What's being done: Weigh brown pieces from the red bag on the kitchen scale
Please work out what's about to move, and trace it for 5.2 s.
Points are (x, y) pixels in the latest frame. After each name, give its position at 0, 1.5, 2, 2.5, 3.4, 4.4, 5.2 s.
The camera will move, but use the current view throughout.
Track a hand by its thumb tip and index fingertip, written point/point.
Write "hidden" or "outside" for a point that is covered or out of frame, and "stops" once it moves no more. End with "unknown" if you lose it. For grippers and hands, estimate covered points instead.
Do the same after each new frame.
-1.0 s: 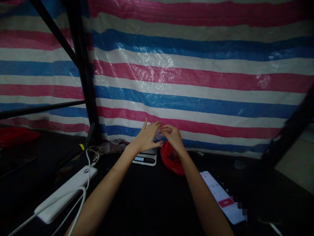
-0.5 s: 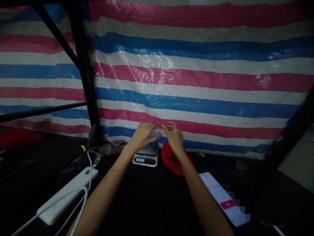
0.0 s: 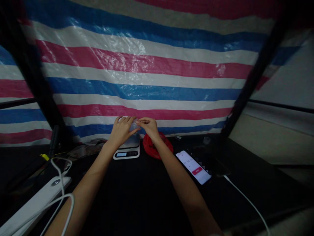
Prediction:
red plastic bag: (156, 147) (159, 146) (155, 147) (151, 143) (154, 157) (161, 156) (162, 156)
small clear zip bag: (135, 126) (127, 140) stops
small clear plastic cup: (207, 140) (206, 137) (176, 153) (171, 132) (171, 140) hidden hidden
left hand: (140, 128)/(138, 117) (154, 140)/(150, 135) (150, 140)/(148, 138) (144, 153)/(146, 134) (160, 134)/(163, 129) (155, 139)/(157, 137) (151, 146)/(150, 144)
right hand: (137, 122)/(138, 121) (200, 136)/(202, 135) (174, 158)/(166, 149) (169, 134)/(165, 130) (166, 141)/(168, 132) (161, 139)/(161, 133) (170, 141)/(170, 139)

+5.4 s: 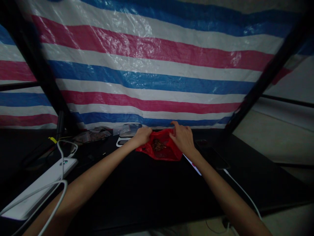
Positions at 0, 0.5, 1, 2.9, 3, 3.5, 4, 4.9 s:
red plastic bag: (162, 146) (159, 146) (159, 146) (157, 144) (157, 144) (157, 144) (157, 144) (157, 141)
small clear plastic cup: hidden (164, 143) hidden (146, 126) (144, 125) (140, 117) (131, 117) hidden
left hand: (150, 137)/(150, 134) (154, 140)/(153, 132) (153, 140)/(152, 138) (129, 134)/(129, 130) (130, 134)/(130, 129) (137, 123)/(140, 118) (137, 122)/(137, 119) (158, 169)/(167, 155)
right hand: (172, 133)/(171, 125) (166, 150)/(162, 141) (164, 142)/(162, 142) (147, 131)/(143, 124) (145, 131)/(141, 123) (141, 121)/(137, 115) (133, 116)/(131, 116) (158, 139)/(155, 138)

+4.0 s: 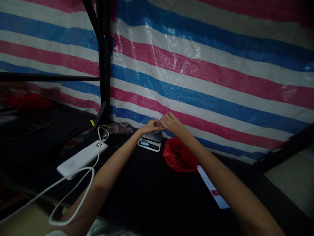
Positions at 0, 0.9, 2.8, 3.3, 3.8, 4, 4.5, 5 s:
red plastic bag: (180, 156) (180, 153) (186, 150) stops
small clear zip bag: (156, 128) (154, 134) (157, 133) (161, 130) (162, 132) (159, 127) (156, 135) (154, 133)
small clear plastic cup: (161, 123) hidden (189, 139) (177, 128) (169, 126) (174, 125) hidden hidden
left hand: (164, 129)/(163, 126) (176, 181)/(188, 171) (158, 139)/(158, 127) (163, 133)/(164, 128) (167, 132)/(168, 127) (162, 130)/(163, 123) (165, 139)/(164, 127) (175, 151)/(177, 148)
right hand: (164, 122)/(161, 122) (178, 151)/(175, 149) (190, 143)/(185, 136) (177, 131)/(175, 125) (171, 124)/(167, 122) (179, 127)/(173, 123) (187, 145)/(182, 143) (180, 149)/(176, 148)

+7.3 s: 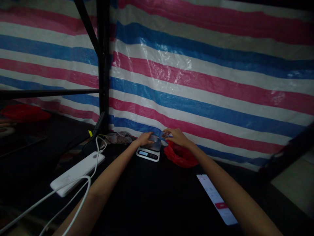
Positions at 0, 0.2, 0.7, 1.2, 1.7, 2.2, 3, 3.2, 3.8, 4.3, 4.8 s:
red plastic bag: (181, 155) (181, 155) (181, 155) (181, 155) (181, 155) (177, 158) (179, 159) (177, 152) (170, 151) (173, 150) (174, 157)
small clear plastic cup: (166, 134) (167, 132) (161, 128) (171, 134) hidden hidden (196, 157) (196, 144) (181, 139) (179, 138) (182, 143)
left hand: (154, 142)/(154, 133) (159, 138)/(159, 132) (161, 138)/(161, 133) (154, 138)/(154, 130) (173, 163)/(177, 157) (169, 162)/(174, 161) (170, 170)/(178, 164) (171, 170)/(180, 165) (172, 169)/(177, 162) (174, 162)/(171, 160) (170, 154)/(171, 144)
right hand: (166, 139)/(163, 133) (167, 135)/(165, 130) (162, 129)/(161, 129) (174, 135)/(170, 133) (181, 151)/(178, 148) (180, 155)/(177, 154) (192, 159)/(194, 154) (189, 147)/(191, 141) (179, 143)/(177, 134) (179, 142)/(177, 134) (184, 146)/(182, 138)

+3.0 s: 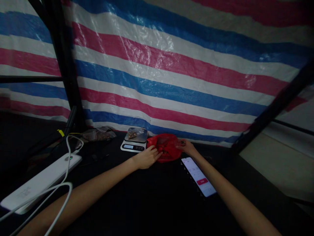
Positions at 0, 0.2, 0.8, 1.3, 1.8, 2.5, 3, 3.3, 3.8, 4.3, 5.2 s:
red plastic bag: (165, 147) (162, 141) (155, 141) (157, 140) (159, 146) (165, 148) (164, 149) stops
small clear plastic cup: (181, 144) (180, 131) (166, 128) (163, 128) (166, 132) (165, 143) (165, 150) stops
left hand: (156, 159)/(163, 152) (157, 160)/(165, 153) (158, 158)/(163, 151) (159, 152)/(156, 150) (156, 144)/(156, 134) (155, 143)/(153, 139) (159, 139)/(159, 139) (160, 143)/(155, 140) (155, 138)/(157, 139) (159, 141)/(159, 138) (159, 141)/(162, 140)
right hand: (177, 146)/(179, 141) (174, 135)/(176, 129) (164, 132)/(161, 124) (163, 132)/(161, 123) (168, 135)/(166, 127) (169, 153)/(166, 151) (165, 153)/(164, 148) (165, 152)/(165, 147) (165, 151)/(165, 147) stops

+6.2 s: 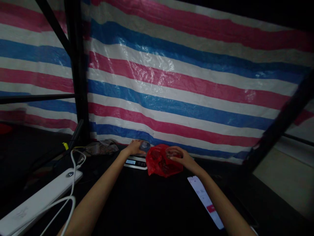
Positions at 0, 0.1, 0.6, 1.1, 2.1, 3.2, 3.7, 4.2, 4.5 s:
small clear plastic cup: (171, 153) (168, 150) (156, 135) (149, 135) (170, 161) (174, 149) (175, 156) (177, 158) (175, 162)
right hand: (170, 158)/(168, 150) (167, 154)/(165, 146) (155, 137)/(153, 131) (150, 134)/(147, 132) (176, 162)/(173, 155) (175, 151)/(174, 143) (176, 159)/(173, 151) (180, 162)/(176, 153) (178, 167)/(176, 157)

